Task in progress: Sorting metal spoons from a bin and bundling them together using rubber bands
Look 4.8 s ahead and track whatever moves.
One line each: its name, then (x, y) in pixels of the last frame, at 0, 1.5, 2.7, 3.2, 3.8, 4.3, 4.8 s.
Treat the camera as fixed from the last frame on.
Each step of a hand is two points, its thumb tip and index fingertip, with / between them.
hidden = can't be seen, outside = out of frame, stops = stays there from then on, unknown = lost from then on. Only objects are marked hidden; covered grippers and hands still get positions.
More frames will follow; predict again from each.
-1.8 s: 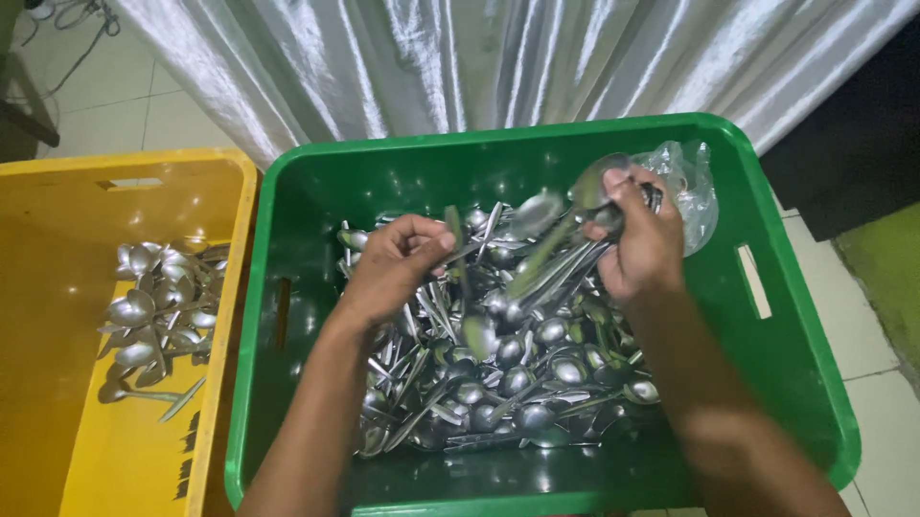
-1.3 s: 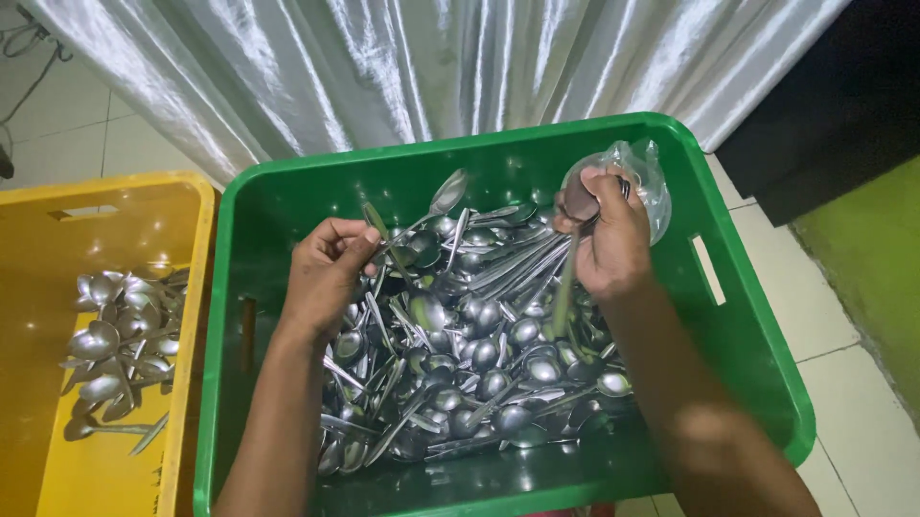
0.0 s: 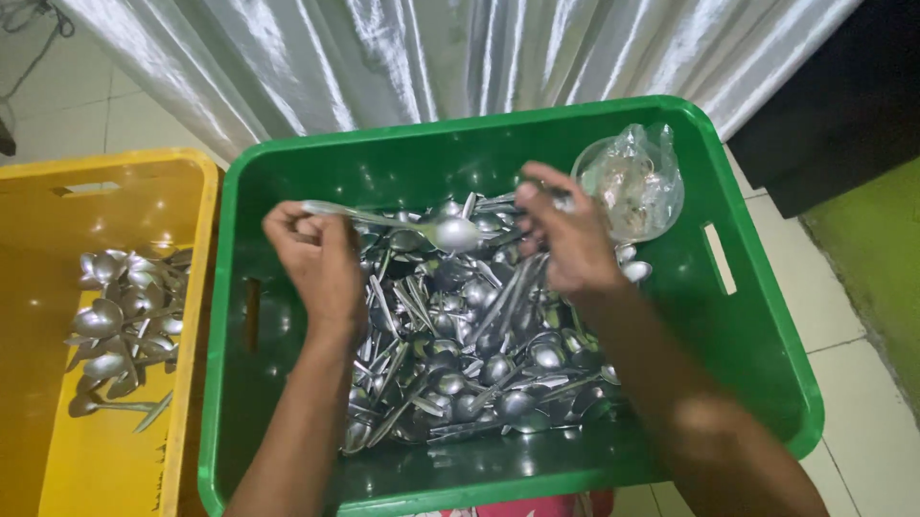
bunch of metal spoons: (523, 276) (500, 280) (549, 254) (590, 240) (529, 264) (571, 245) (548, 270)
metal spoon: hidden hidden hidden hidden (502, 279) (596, 237) hidden
left hand: (336, 212)/(305, 205) (460, 256)/(486, 240) (481, 245)/(499, 268) (456, 332)/(465, 329) (472, 238)/(462, 234) (485, 343)/(496, 325) (467, 248)/(467, 252)
right hand: (520, 191)/(529, 168) (480, 321)/(477, 277) (580, 182)/(562, 133) (610, 159)/(625, 120) (496, 261)/(497, 223) (590, 180)/(584, 119) (522, 231)/(526, 207)

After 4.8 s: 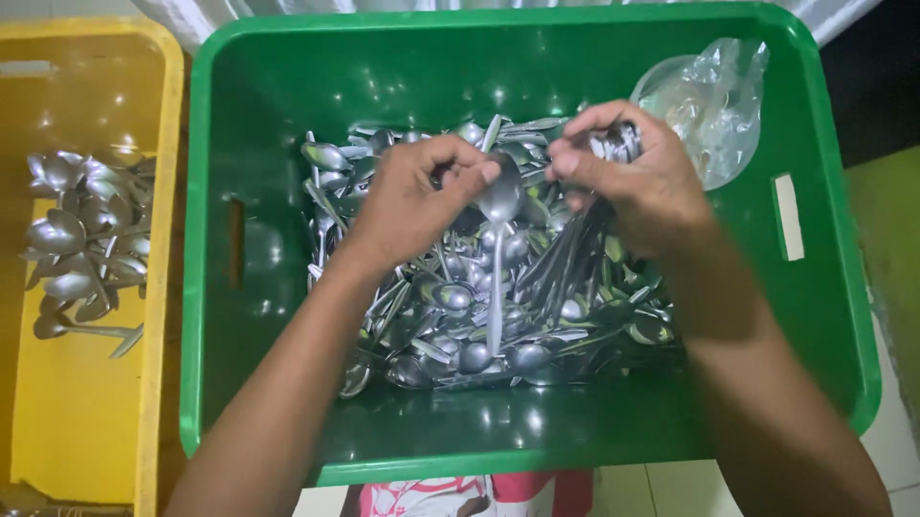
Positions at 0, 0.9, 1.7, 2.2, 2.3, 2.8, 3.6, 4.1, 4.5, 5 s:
bunch of metal spoons: (586, 215) (521, 155) (374, 348) (397, 354) (395, 351) (412, 315) (392, 334) (391, 373) (391, 370) (374, 394)
left hand: (490, 177)/(489, 183) (352, 151)/(383, 158) (365, 324)/(427, 354) (396, 387)/(478, 342) (376, 379)/(469, 316) (399, 331)/(403, 326) (376, 340)/(391, 339) (365, 351)/(389, 363) (361, 352)/(377, 344) (373, 357)/(348, 276)
right hand: (564, 162)/(568, 133) (649, 84)/(644, 106) (416, 403)/(407, 378) (459, 376)/(396, 334) (448, 375)/(401, 350) (449, 376)/(471, 308) (443, 381)/(440, 313) (411, 414)/(387, 415) (416, 415)/(379, 419) (382, 454)/(370, 458)

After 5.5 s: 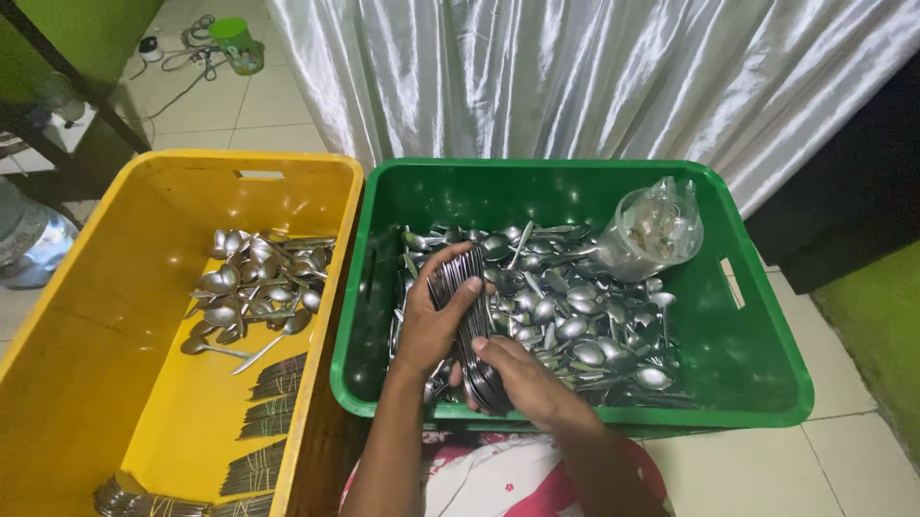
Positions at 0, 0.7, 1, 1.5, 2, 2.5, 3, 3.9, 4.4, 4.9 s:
bunch of metal spoons: (470, 325) (475, 335) (498, 320) (504, 322) (508, 321) (508, 320) (510, 319) (506, 322) (472, 309) (508, 292)
left hand: (478, 287)/(467, 245) (484, 286)/(477, 251) (486, 298)/(487, 281) (477, 298)/(485, 278) (482, 301)/(488, 302) (487, 301)/(487, 305) (487, 301)/(483, 306) (496, 306)/(495, 310) (500, 301)/(499, 323) (533, 327)/(533, 339)
right hand: (480, 341)/(458, 370) (469, 354)/(447, 377) (491, 332)/(471, 348) (496, 332)/(467, 342) (506, 326)/(470, 339) (506, 327)/(471, 340) (504, 329)/(473, 339) (489, 339)/(477, 360) (454, 383)/(457, 393) (480, 376)/(493, 376)

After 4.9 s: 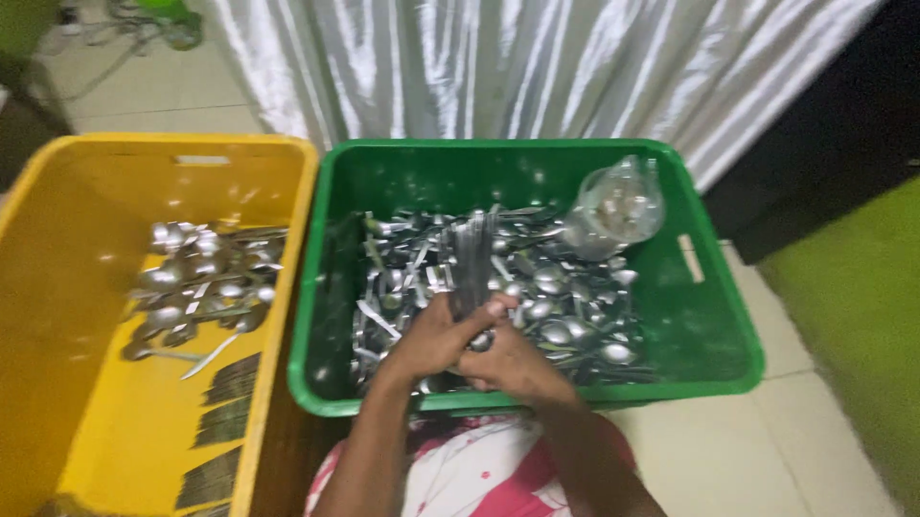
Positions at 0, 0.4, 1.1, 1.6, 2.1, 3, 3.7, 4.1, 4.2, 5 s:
bunch of metal spoons: (474, 276) (470, 298) (545, 317) (551, 318) (564, 295) (581, 261) (589, 260) (591, 265) (586, 263) (570, 251)
left hand: (501, 311)/(501, 323) (481, 302)/(506, 335) (559, 341)/(550, 369) (563, 341)/(549, 373) (547, 324)/(561, 326) (578, 313)/(584, 315) (586, 295)/(583, 303) (585, 301)/(593, 304) (577, 295)/(586, 299) (564, 285)/(568, 288)
right hand: (449, 362)/(462, 362) (548, 295)/(523, 261) (540, 306)/(528, 293) (536, 325)/(542, 307) (550, 288)/(543, 279) (589, 247)/(565, 216) (617, 249)/(608, 231) (626, 255)/(617, 229) (627, 252)/(619, 229) (616, 250)/(613, 219)

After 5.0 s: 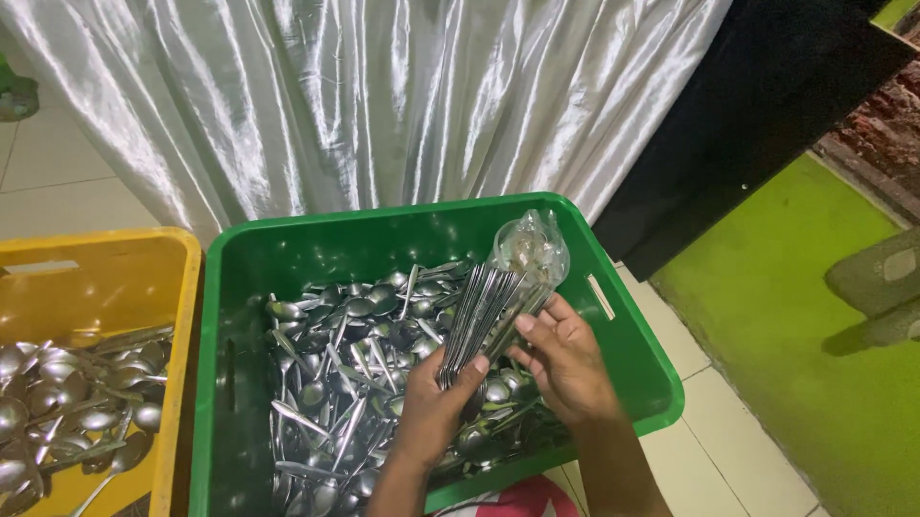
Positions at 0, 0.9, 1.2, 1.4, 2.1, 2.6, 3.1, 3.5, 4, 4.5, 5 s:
bunch of metal spoons: (480, 330) (492, 351) (499, 357) (500, 357) (499, 354) (468, 346) (435, 339) (413, 339) (417, 372) (453, 414) (477, 450)
yellow rubber band: hidden hidden hidden hidden hidden hidden hidden (571, 224) (526, 339) (467, 368) (464, 437)
left hand: (480, 366)/(485, 366) (490, 390)/(493, 372) (490, 389)/(498, 381) (493, 384)/(497, 386) (509, 405)/(501, 415) (480, 402)/(481, 407) (444, 393)/(444, 404) (428, 393)/(432, 392) (431, 431)/(429, 435) (465, 464)/(459, 466) (476, 501)/(485, 491)
right hand: (522, 326)/(514, 293) (522, 331)/(511, 322) (506, 340)/(486, 309) (506, 332)/(482, 320) (507, 319)/(489, 307) (558, 249)/(536, 238) (544, 263)/(541, 260) (584, 223)/(590, 225) (526, 336)/(515, 322) (454, 382)/(437, 326) (481, 449)/(445, 413)

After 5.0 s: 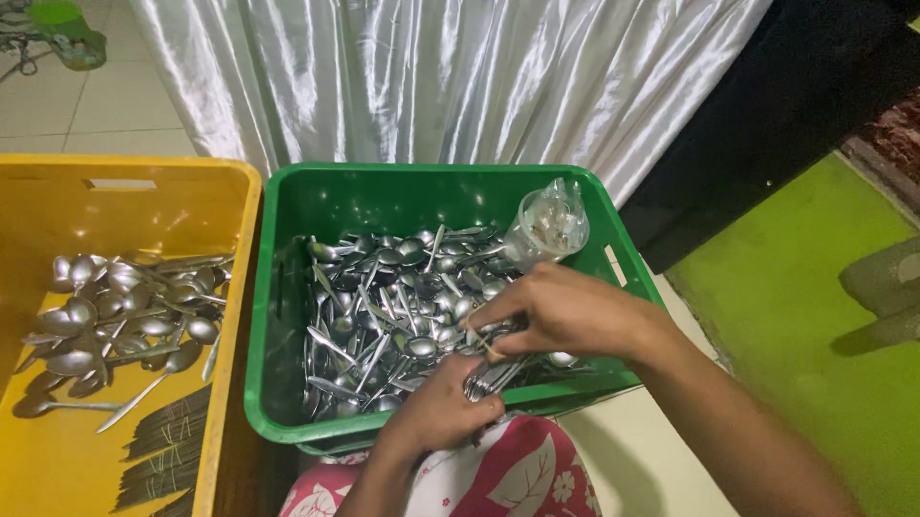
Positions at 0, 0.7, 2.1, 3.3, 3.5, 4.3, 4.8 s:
bunch of metal spoons: (496, 366) (517, 395) (485, 374) (465, 350) (467, 349) (438, 352) (443, 363)
yellow rubber band: (489, 345) (489, 400) (471, 390) (468, 329) (468, 329) (467, 353) (486, 376)
left hand: (493, 406)/(500, 401) (502, 457)/(511, 436) (472, 432)/(481, 417) (466, 398)/(465, 392) (478, 375)/(485, 382) (438, 356)/(453, 367) (432, 367)/(459, 378)
right hand: (504, 355)/(474, 324) (501, 361)/(461, 378) (485, 284)/(498, 302) (463, 316)/(442, 288) (465, 319)/(443, 287) (555, 362)/(553, 372) (561, 360)/(546, 299)

